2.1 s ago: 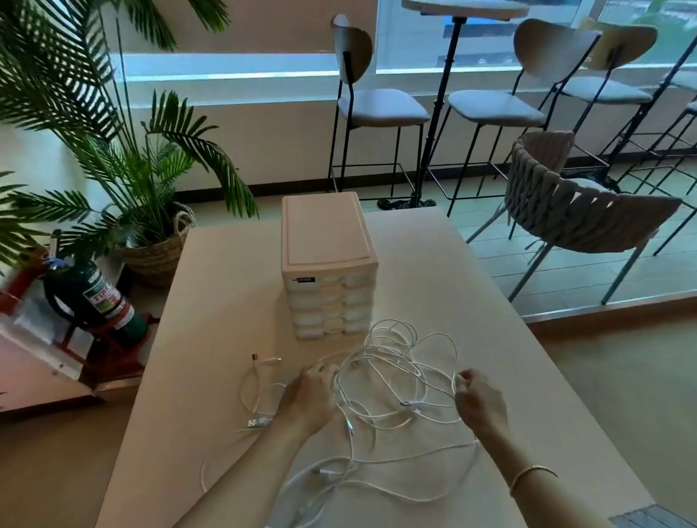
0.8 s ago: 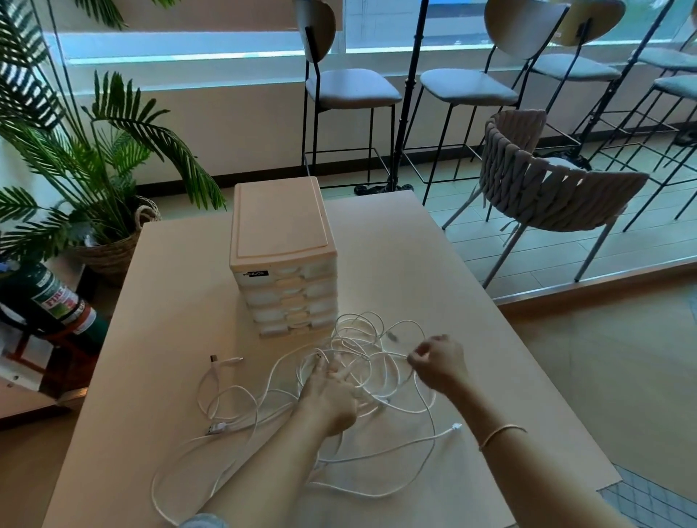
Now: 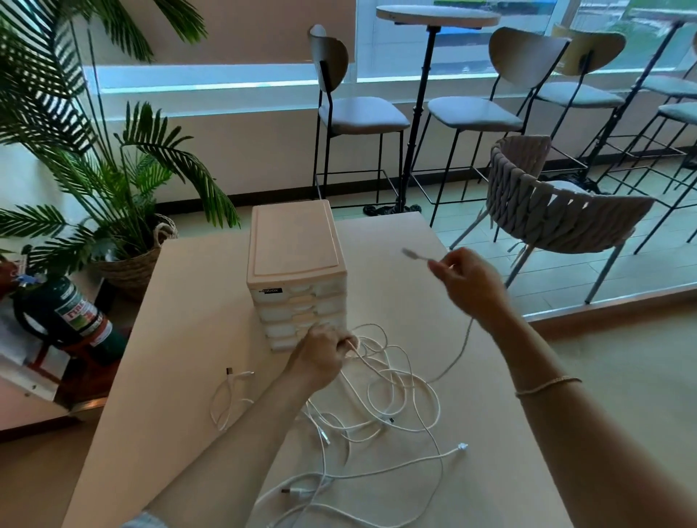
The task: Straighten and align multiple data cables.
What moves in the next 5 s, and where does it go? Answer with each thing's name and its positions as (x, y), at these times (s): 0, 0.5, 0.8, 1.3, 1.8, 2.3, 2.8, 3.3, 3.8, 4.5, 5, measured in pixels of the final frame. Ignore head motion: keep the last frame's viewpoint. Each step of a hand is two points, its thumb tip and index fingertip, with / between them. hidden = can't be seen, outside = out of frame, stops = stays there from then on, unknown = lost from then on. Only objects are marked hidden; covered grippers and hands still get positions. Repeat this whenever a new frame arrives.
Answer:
bunch of white data cables: (370, 397) (360, 385) (363, 389) (347, 399) (350, 398) (335, 406) (337, 409) (342, 399) (341, 403) (353, 402) (362, 378)
left hand: (350, 340)/(354, 342) (353, 302)/(360, 297) (347, 323)/(347, 324) (297, 327)/(298, 342) (351, 290)/(352, 291) (312, 313)/(296, 325) (282, 291)/(286, 296) (337, 256)/(336, 262) (279, 334)/(275, 343) (374, 247)/(369, 251) (419, 445)/(411, 440)
right hand: (428, 258)/(436, 266) (338, 313)/(353, 297) (361, 281)/(359, 282) (441, 272)/(441, 245) (354, 271)/(348, 277) (392, 268)/(391, 275) (419, 257)/(436, 254) (331, 283)/(325, 268) (436, 193)/(419, 205) (413, 324)/(434, 314) (413, 294)/(397, 282)

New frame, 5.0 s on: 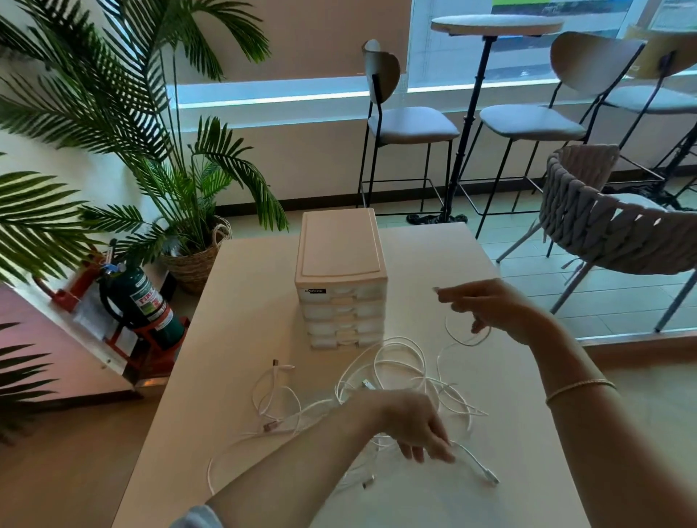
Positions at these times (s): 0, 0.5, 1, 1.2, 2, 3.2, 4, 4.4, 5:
bunch of white data cables: (397, 381) (407, 414) (398, 414) (392, 412) (392, 411) (386, 394) (382, 401) (398, 403) (386, 394)
left hand: (450, 452)/(443, 448) (406, 367)/(411, 368) (391, 352)/(387, 347) (379, 371)/(374, 358) (371, 379)/(374, 377) (373, 332)/(374, 329) (276, 346)/(269, 338) (398, 366)/(397, 365) (394, 294)/(394, 310)
right hand: (453, 304)/(437, 291) (414, 351)/(408, 347) (391, 349)/(390, 364) (397, 357)/(394, 366) (398, 367)/(400, 372) (418, 253)/(417, 258) (442, 236)/(437, 239) (423, 222)/(416, 226) (380, 298)/(399, 301)

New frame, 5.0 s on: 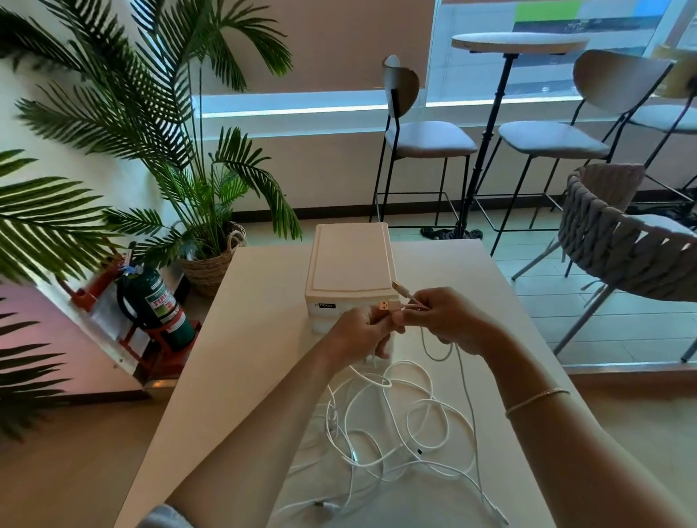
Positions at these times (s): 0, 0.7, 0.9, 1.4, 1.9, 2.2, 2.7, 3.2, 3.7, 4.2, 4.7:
bunch of white data cables: (392, 419) (389, 419) (394, 414) (404, 413) (402, 426) (403, 434) (397, 434) (398, 437) (381, 430) (399, 419) (404, 400)
left hand: (404, 315)/(404, 331) (360, 356)/(361, 364) (373, 342)/(379, 341) (343, 390)/(347, 386) (344, 391)/(343, 389) (325, 405)/(327, 402) (344, 454)/(351, 449) (320, 489)/(337, 487) (355, 448)/(358, 437) (362, 408)/(368, 395) (408, 376)/(406, 373)
right hand: (390, 317)/(409, 321) (422, 288)/(425, 290) (366, 340)/(395, 356) (457, 269)/(447, 278) (433, 290)/(431, 301) (468, 303)/(475, 315) (404, 361)/(410, 368) (394, 394)/(409, 403) (371, 421)/(372, 435) (389, 341)/(386, 358) (387, 276)/(382, 289)

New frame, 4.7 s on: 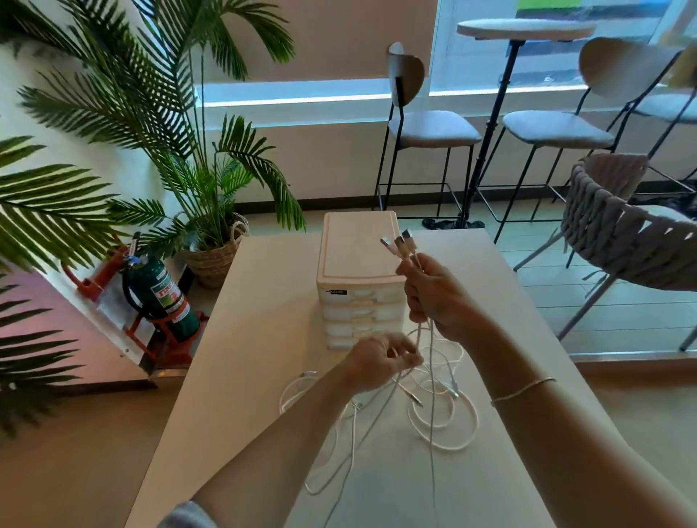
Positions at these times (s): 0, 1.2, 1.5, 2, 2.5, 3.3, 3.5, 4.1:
bunch of white data cables: (419, 381) (419, 373) (420, 383) (403, 381) (423, 385) (433, 395) (431, 396) (416, 397)
left hand: (422, 359)/(419, 355) (375, 364)/(374, 373) (338, 375)/(341, 387) (379, 332)/(386, 345) (343, 370)/(343, 379) (438, 452)/(431, 457) (386, 422)/(385, 423) (316, 393)/(319, 391)
right hand: (402, 261)/(397, 273) (426, 259)/(432, 271) (439, 271)/(449, 281) (366, 318)/(386, 335) (447, 302)/(460, 302) (468, 334)/(480, 335) (458, 349)/(464, 352) (413, 369)/(421, 377)

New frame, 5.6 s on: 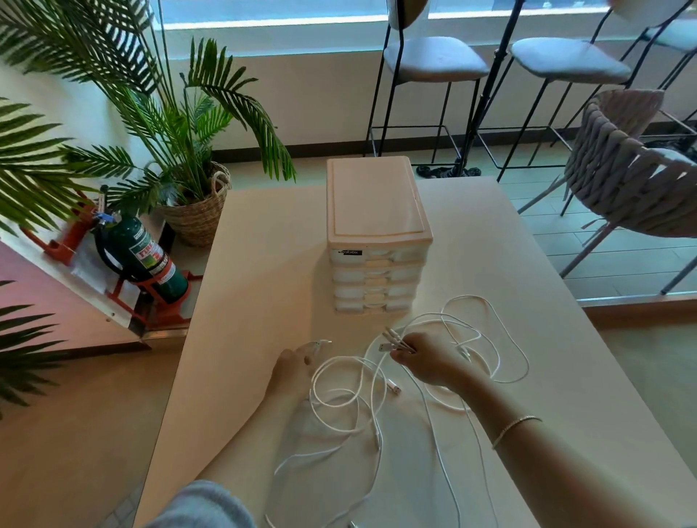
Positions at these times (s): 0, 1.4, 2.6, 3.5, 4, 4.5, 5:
bunch of white data cables: (414, 370) (431, 358) (458, 359) (450, 351) (462, 350) (461, 361) (449, 380)
left hand: (309, 366)/(315, 357) (419, 311)/(423, 307) (396, 301)/(394, 323) (426, 287)/(420, 307) (362, 308)/(355, 334) (439, 411)/(422, 419) (384, 396)/(378, 402)
right hand: (393, 347)/(409, 361) (431, 251)/(423, 263) (467, 221)/(483, 242) (427, 238)/(440, 261) (478, 232)/(498, 252) (465, 302)/(472, 295) (457, 338)/(472, 344)

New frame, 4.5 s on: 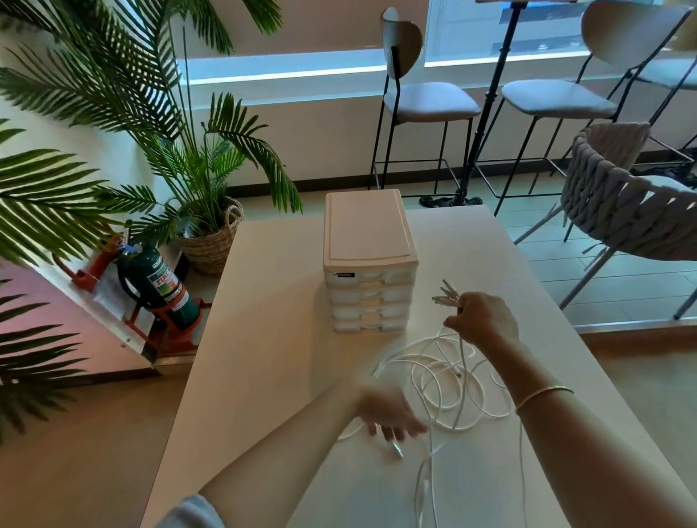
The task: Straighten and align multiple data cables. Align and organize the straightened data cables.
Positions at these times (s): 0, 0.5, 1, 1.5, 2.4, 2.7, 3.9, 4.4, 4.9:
bunch of white data cables: (446, 376) (439, 396) (435, 390) (427, 377) (420, 335) (456, 304) (368, 375) (346, 370) (314, 366)
left hand: (426, 423)/(411, 432) (377, 412)/(372, 418) (384, 380)/(381, 383) (397, 314)/(400, 316) (316, 265)/(330, 277) (240, 272)/(251, 281) (283, 291)/(291, 303) (272, 284)/(284, 291) (273, 292)/(290, 304)
right hand: (449, 319)/(455, 313) (444, 354)/(460, 361) (427, 342)/(437, 359) (398, 314)/(392, 325) (435, 368)/(426, 360) (549, 335)/(560, 338) (313, 327)/(305, 342) (297, 319)/(287, 333) (279, 314)/(271, 325)

